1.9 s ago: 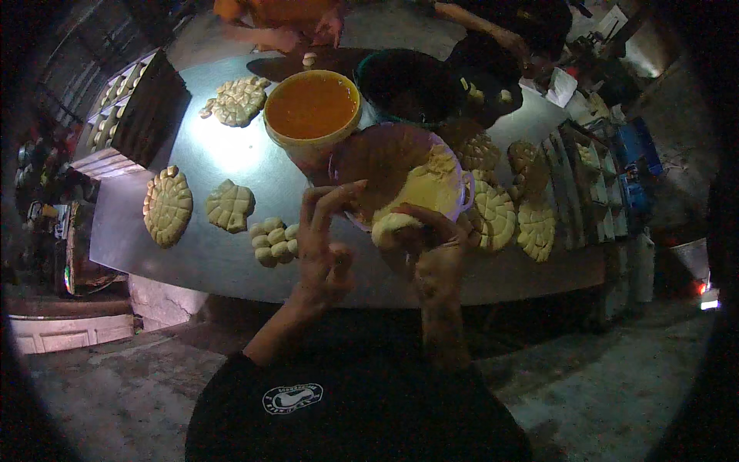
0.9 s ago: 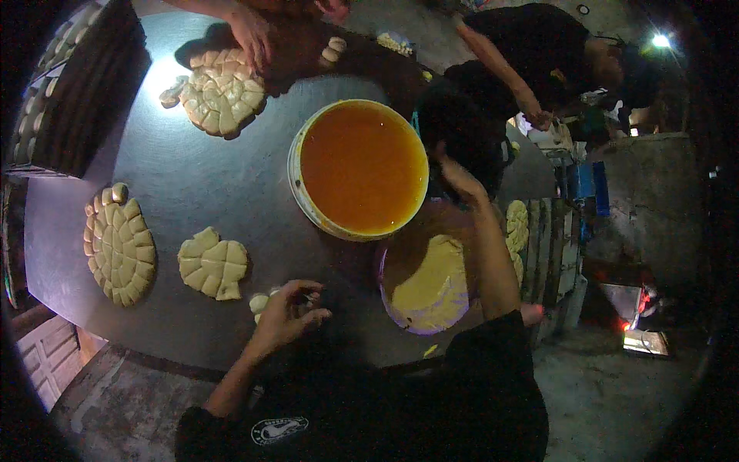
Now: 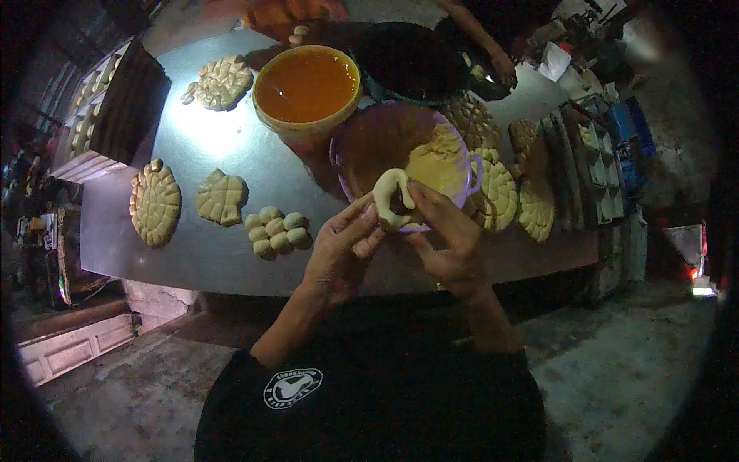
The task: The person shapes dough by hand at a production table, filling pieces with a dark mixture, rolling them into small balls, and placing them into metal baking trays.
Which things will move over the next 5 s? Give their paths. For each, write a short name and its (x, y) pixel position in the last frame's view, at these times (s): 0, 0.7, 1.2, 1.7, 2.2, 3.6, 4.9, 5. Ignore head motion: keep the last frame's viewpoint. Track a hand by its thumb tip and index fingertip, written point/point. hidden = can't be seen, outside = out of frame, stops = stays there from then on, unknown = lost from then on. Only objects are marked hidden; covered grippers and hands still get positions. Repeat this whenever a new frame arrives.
dough ball with dark filling: (393, 199) (416, 281) (339, 257) (283, 252) (306, 237) hidden hidden hidden
cluster of small dough balls: (275, 231) (275, 231) (275, 231) (275, 231) (293, 231) (149, 222) (76, 141) (76, 142)
left hand: (374, 210)/(385, 190) (407, 261)/(408, 253) (332, 248)/(340, 230) (280, 243)/(285, 242) (269, 231)/(268, 215) (107, 195)/(115, 180) (69, 151)/(70, 144) (70, 150)/(71, 143)
right hand: (408, 232)/(409, 193) (422, 301)/(421, 288) (345, 283)/(335, 239) (273, 260)/(280, 231) (303, 212)/(302, 206) (156, 183)/(139, 206) (88, 121)/(83, 118) (88, 124)/(84, 122)

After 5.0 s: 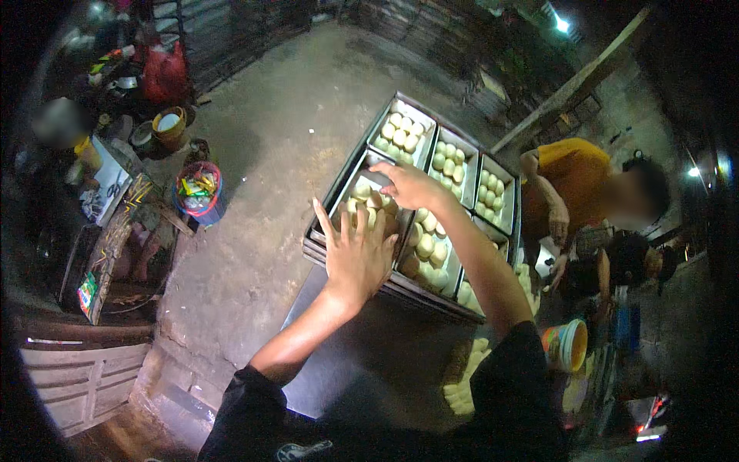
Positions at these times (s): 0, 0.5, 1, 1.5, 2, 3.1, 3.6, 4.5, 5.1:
cluster of small dough balls: (369, 206) (373, 202) (369, 213) (385, 218) (385, 218) (385, 218) (385, 218) hidden hidden
small scored dough slab: (515, 386) (515, 386) (515, 386) (513, 385) (511, 384) (500, 382) (510, 387) stops
left hand: (392, 235)/(380, 210) (394, 247)/(382, 222) (386, 255)/(370, 246) (395, 308)/(399, 301) (426, 425)/(427, 417) (497, 407)/(505, 397) (502, 410)/(512, 382) (500, 427)/(505, 422) (485, 424)/(495, 419)
right hand: (390, 190)/(373, 170) (382, 182)/(374, 161) (366, 203)/(359, 189) (519, 357)/(518, 351) (507, 374)/(507, 371) (505, 381)/(512, 377) (550, 400)/(553, 395) (549, 420)/(556, 409) (533, 426)/(538, 414)

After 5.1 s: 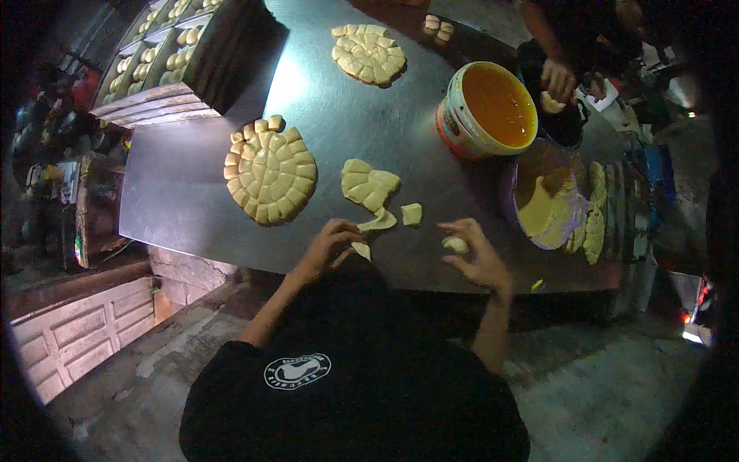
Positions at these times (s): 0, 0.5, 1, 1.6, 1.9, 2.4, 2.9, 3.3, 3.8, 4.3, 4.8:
small rounded dough piece: (455, 244) (435, 216) stops
elongated dough piece: (369, 228) (319, 235) (308, 228) (308, 228) (308, 228) (344, 229) (336, 226) (329, 224) stops
ragged dough scrap: hidden (397, 281) (429, 261) (461, 238) stops
folded dough lump: hidden hidden hidden (489, 212) (440, 243) (437, 165) (418, 154) stops
small oval dough piece: hidden hidden hidden hidden hidden hidden (373, 171) (402, 178) stops
wedge-shaped dough piece: hidden hidden hidden hidden hidden hidden hidden (366, 175) (343, 154) (366, 188) (366, 188)
small rectangular dough piece: hidden hidden hidden hidden hidden hidden hidden hidden hidden (380, 250) (374, 206)
squarish dough piece: hidden hidden hidden hidden hidden hidden hidden hidden (392, 211) (423, 236) (457, 198)
left hand: (351, 253)/(361, 242) (290, 223)/(294, 214) (359, 229)/(357, 189) (396, 212)/(365, 177) (422, 241)/(428, 218) (328, 227)/(330, 216) (362, 184)/(364, 161) (358, 184)/(363, 173) (355, 164)/(345, 140) (385, 263)/(389, 249) (383, 198)/(392, 180)
right hand: (444, 263)/(442, 236) (402, 283)/(403, 272) (402, 189)/(410, 176) (498, 220)/(491, 192) (445, 252)/(443, 221) (441, 172)/(444, 159) (364, 176)/(373, 167) (398, 184)/(395, 160) (393, 216)/(389, 208) (435, 237)/(439, 222) (424, 218)/(431, 211)

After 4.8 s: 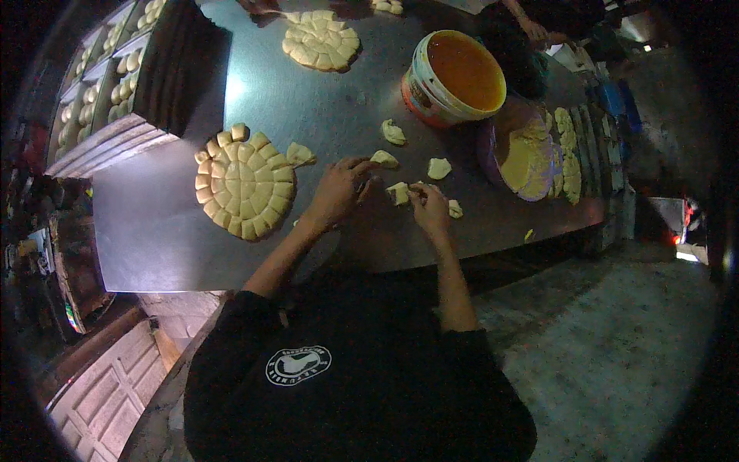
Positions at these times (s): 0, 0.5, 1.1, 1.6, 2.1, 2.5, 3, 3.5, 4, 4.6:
squarish dough piece: (398, 193) (435, 222) (451, 194) (465, 168) (466, 92) (469, 153) (533, 207) (548, 240) (479, 214) (380, 207)
small rectangular dough piece: (361, 194) (346, 153) stops
left hand: (368, 184)/(373, 164) (428, 190)/(432, 181) (529, 251)/(525, 219) (462, 188)/(427, 149) (410, 174)/(414, 173) (435, 144)/(454, 147) (529, 208)/(521, 191) (547, 240)/(545, 227) (459, 204)/(468, 205) (368, 215)/(367, 203)
right hand: (411, 196)/(415, 187) (438, 216)/(449, 206) (500, 222)/(495, 194) (470, 165)/(462, 123) (469, 88)/(462, 79) (482, 160)/(477, 136) (529, 226)/(539, 213) (548, 245)/(554, 237) (478, 233)/(482, 191) (403, 224)/(403, 205)

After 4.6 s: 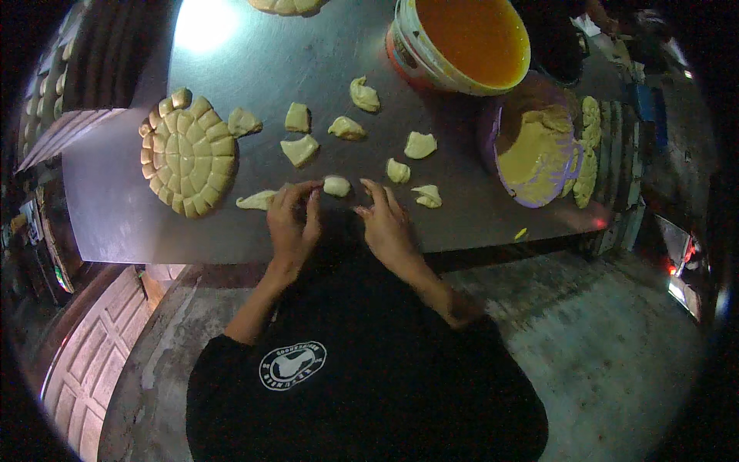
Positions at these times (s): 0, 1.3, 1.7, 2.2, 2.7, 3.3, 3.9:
small rounded dough piece: (397, 171) hidden (475, 170) (457, 56) (436, 152) (525, 274) (520, 297)
left hand: (318, 197)/(318, 182) (504, 342)/(533, 304) (429, 221)/(406, 129) (374, 127)/(390, 120) (386, 132)/(415, 131) (512, 233)/(512, 216) (510, 265)/(502, 236)
right hand: (365, 206)/(368, 184) (496, 283)/(512, 226) (489, 154)/(489, 98) (472, 47)/(467, 30) (456, 176)/(460, 128) (525, 268)/(533, 271) (509, 294)/(542, 270)

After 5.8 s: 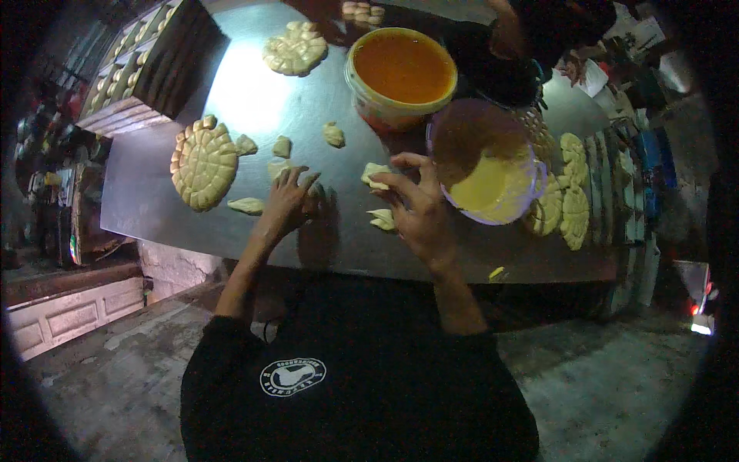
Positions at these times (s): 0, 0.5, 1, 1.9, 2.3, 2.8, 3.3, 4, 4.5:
small oval dough piece: (375, 176) (368, 238) (372, 67) (355, 130) (409, 191) (452, 263) (372, 245) (315, 185) hidden
squarish dough piece: (377, 173) (377, 173) (377, 173) (377, 173) (377, 173) (377, 173) (377, 173) (377, 173) (358, 171)
left hand: (316, 204)/(319, 175) (376, 265)/(393, 206) (365, 174)/(370, 161) (326, 137)/(352, 127) (408, 190)/(415, 176) (454, 268)/(461, 254) (359, 232)/(378, 238) (283, 192)/(288, 190) (310, 177)/(314, 171)
right hand: (386, 189)/(381, 170) (377, 235)/(390, 177) (377, 76)/(373, 65) (370, 163)/(373, 122) (418, 231)/(416, 206) (463, 268)/(462, 255) (364, 265)/(363, 219) (327, 181)/(331, 176) (354, 176)/(369, 170)

